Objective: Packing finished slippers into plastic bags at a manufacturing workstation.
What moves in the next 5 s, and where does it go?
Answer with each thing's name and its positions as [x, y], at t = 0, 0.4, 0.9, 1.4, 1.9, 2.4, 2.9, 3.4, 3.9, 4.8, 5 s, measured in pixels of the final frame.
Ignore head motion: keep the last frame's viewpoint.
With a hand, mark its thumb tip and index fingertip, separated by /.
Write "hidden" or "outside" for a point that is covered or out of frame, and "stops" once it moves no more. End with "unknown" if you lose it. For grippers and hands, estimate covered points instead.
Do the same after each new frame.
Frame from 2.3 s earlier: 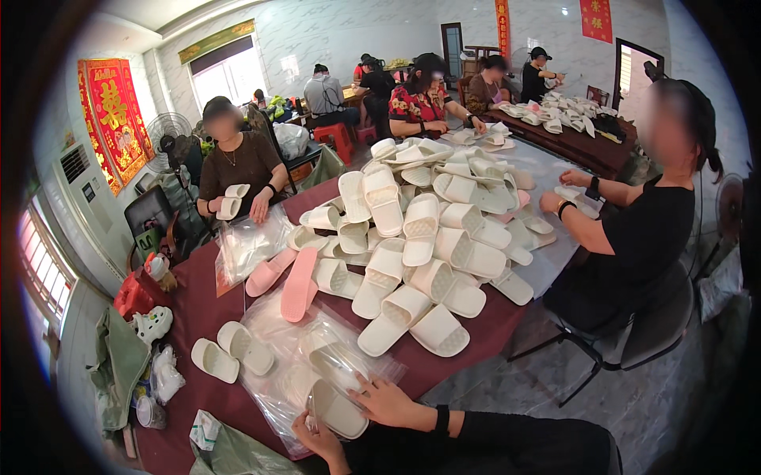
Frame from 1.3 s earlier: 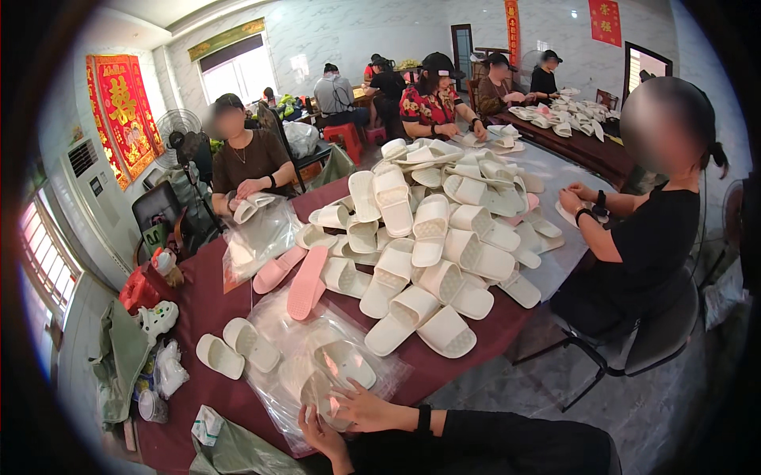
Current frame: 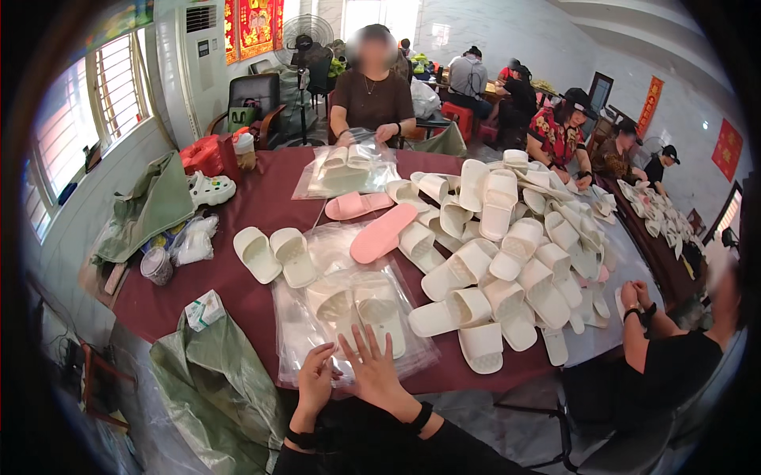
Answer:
pair of white slippers: [357, 316] [361, 309] [363, 346] [338, 371] [211, 441] [237, 420] [227, 430] [227, 430] [227, 430] hidden hidden
clear plastic bag: [351, 323] [359, 317] [364, 351] [347, 366] [218, 432] [244, 421] [226, 428] [226, 428] [226, 428] hidden hidden
green woven sack: [220, 386] [220, 386] [220, 386] [220, 386] [203, 390] [212, 410] [207, 414] [207, 414] [209, 412] [215, 411] [220, 413]
left hand: [331, 362]/[337, 349] [349, 377]/[340, 360] [338, 382]/[328, 368] [296, 412]/[272, 393] [271, 441]/[257, 430] outside outside [266, 465]/[253, 465] [204, 460]/[193, 468] outside outside
right hand: [340, 383]/[341, 337] [384, 346]/[375, 330] [446, 336]/[435, 329] [447, 337]/[436, 332] [286, 389]/[277, 397] [258, 388]/[248, 389] [281, 456]/[271, 437] [299, 457]/[299, 445] [293, 447]/[296, 448] [279, 464]/[269, 457] [269, 471]/[260, 463]

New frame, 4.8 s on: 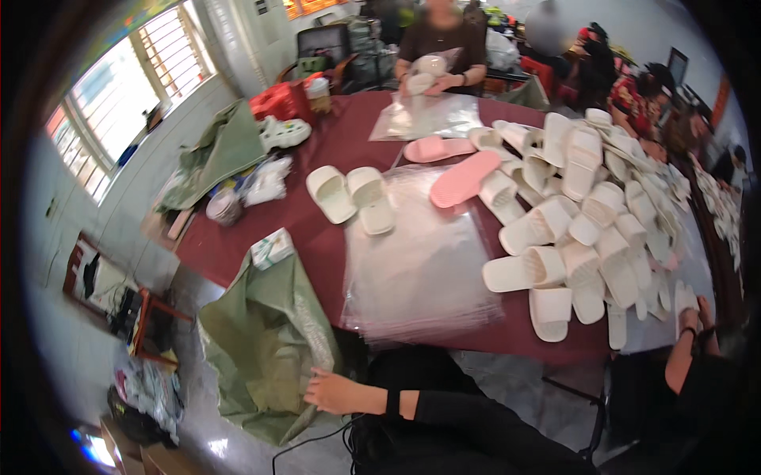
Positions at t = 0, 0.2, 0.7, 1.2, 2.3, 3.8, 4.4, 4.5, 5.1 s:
green woven sack: [268, 350] [271, 352] [284, 340] [274, 349] stops
pair of white slippers: [597, 211] [597, 211] [597, 211] [597, 211] [598, 217] [506, 227] [436, 277] [427, 276] [434, 276]
left hand: [346, 465]/[346, 468] [337, 450]/[337, 451] [343, 423]/[346, 424] [340, 425]/[345, 424] [427, 310]/[426, 288] unknown
right hand: [322, 408]/[315, 400] [310, 415]/[304, 405] [310, 410]/[304, 399] [352, 380]/[347, 367] [595, 209]/[605, 207] [509, 222]/[503, 204] [423, 288]/[427, 278] [418, 283]/[425, 269] [428, 289]/[432, 257]

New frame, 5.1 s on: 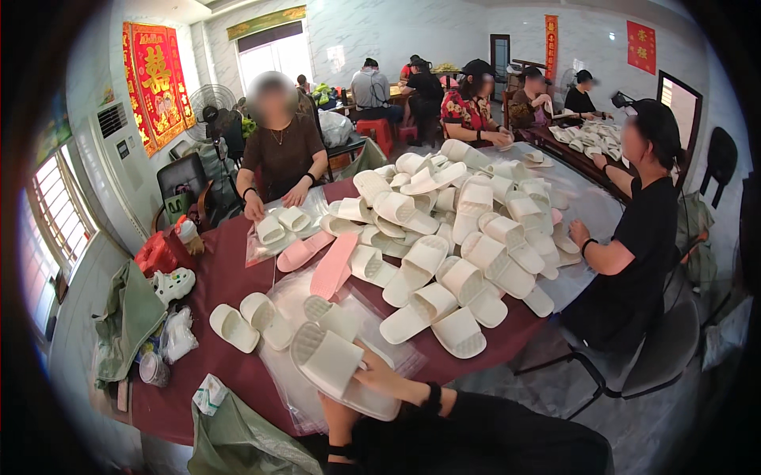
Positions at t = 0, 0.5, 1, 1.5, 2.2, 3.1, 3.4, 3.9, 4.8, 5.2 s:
pair of white slippers: [342, 359] [410, 406] [415, 426] [411, 432] [402, 421] [393, 399] [392, 386] [374, 379] [371, 373] [339, 351]
left hand: [364, 392]/[349, 373] [366, 399]/[357, 385] [343, 380]/[339, 385] [335, 385]/[328, 383] [321, 387]/[317, 388] [342, 397]/[342, 380] [354, 393]/[354, 376] [363, 395]/[364, 374] [365, 399]/[368, 377] [369, 401]/[371, 379]
right hand: [347, 370]/[336, 344] [417, 430]/[395, 410] [421, 445]/[399, 426] [411, 454]/[391, 433] [403, 447]/[382, 430] [373, 426]/[373, 412] [375, 414]/[375, 394] [362, 403]/[363, 388] [358, 392]/[358, 384] [337, 373]/[336, 364]

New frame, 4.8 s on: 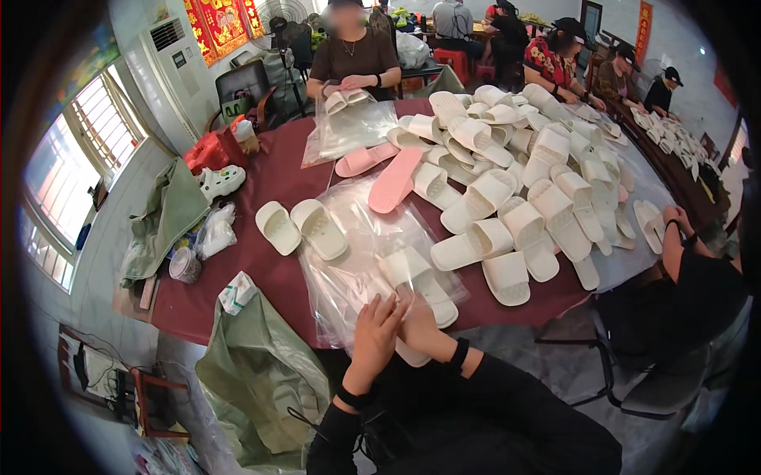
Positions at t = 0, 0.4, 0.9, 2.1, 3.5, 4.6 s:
green woven sack: [262, 380] [262, 380] [262, 380] [262, 380] [262, 380] [233, 412]
pair of white slippers: [410, 297] [382, 267] [397, 294] [391, 298] [349, 366] [308, 361]
clear plastic bag: [375, 267] [375, 268] [379, 281] [392, 291] [346, 363] [300, 337]
left hand: [396, 323]/[405, 300] [399, 326]/[409, 302] [361, 333]/[354, 318] [338, 330]/[336, 326] [341, 377]/[340, 379] [357, 408]/[333, 397]
right hand: [390, 315]/[391, 306] [373, 291]/[374, 281] [395, 302]/[399, 299] [441, 347]/[433, 323] [389, 410]/[362, 377] [373, 350]/[362, 341]

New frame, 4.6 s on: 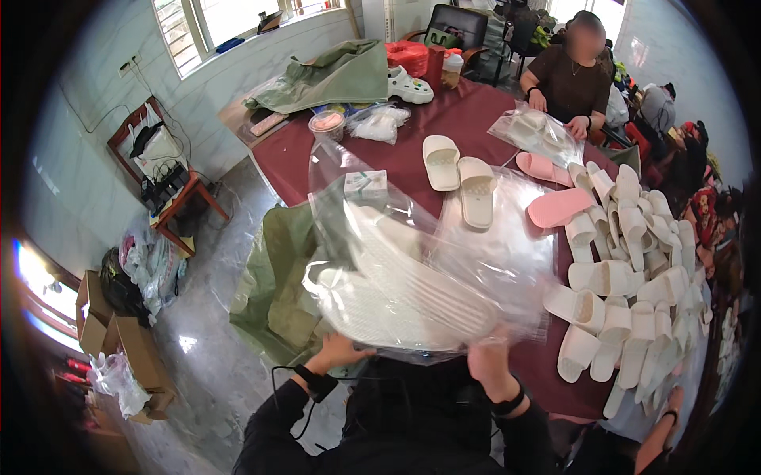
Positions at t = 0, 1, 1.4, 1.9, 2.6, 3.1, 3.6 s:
green woven sack: [279, 279] [353, 264] stops
white slipper: [575, 306] [575, 306] [575, 306] [566, 299] [546, 296] [544, 289] [544, 289]
white slipper: [658, 346] [658, 346] [658, 346] [658, 346] [658, 346] [658, 346] [627, 352]
left hand: [372, 353]/[358, 328] [393, 295]/[396, 276] [481, 300]/[488, 281] stops
right hand: [462, 326]/[458, 311] [424, 307]/[433, 288] [530, 338]/[546, 323] [571, 311]/[579, 306] [555, 304]/[560, 287] [607, 341]/[622, 343] [628, 356]/[632, 351]

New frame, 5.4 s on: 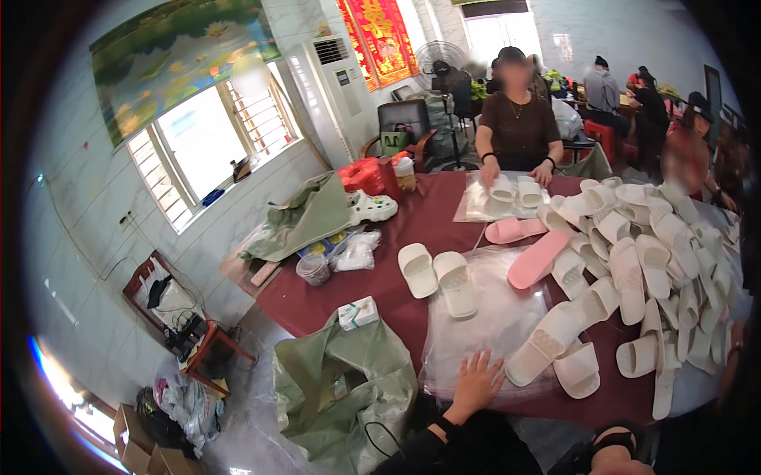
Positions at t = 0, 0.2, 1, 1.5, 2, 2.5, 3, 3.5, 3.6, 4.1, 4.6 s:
white slipper: [541, 346] [541, 346] [541, 346] [541, 346] [541, 346] [541, 346] [541, 346] [549, 349] [549, 349] [561, 379] [530, 451]
white slipper: [577, 369] [577, 369] [577, 369] [573, 361] [582, 360] [584, 368] [590, 365] [591, 362] [589, 359] [589, 359] [539, 405]
white slipper: [454, 284] [454, 284] [454, 284] [454, 284] [454, 284] [454, 284] [454, 284] [436, 272] [429, 276] [439, 280] [439, 280]
left hand: [501, 376]/[500, 357] [502, 374]/[501, 355] [502, 376]/[501, 357] [500, 377]/[498, 359] [502, 377]/[502, 358] [502, 375]/[501, 358] [489, 335]/[489, 325] [440, 309]/[426, 299] [434, 312]/[420, 301] [482, 396]/[485, 383] [476, 382]/[489, 368]

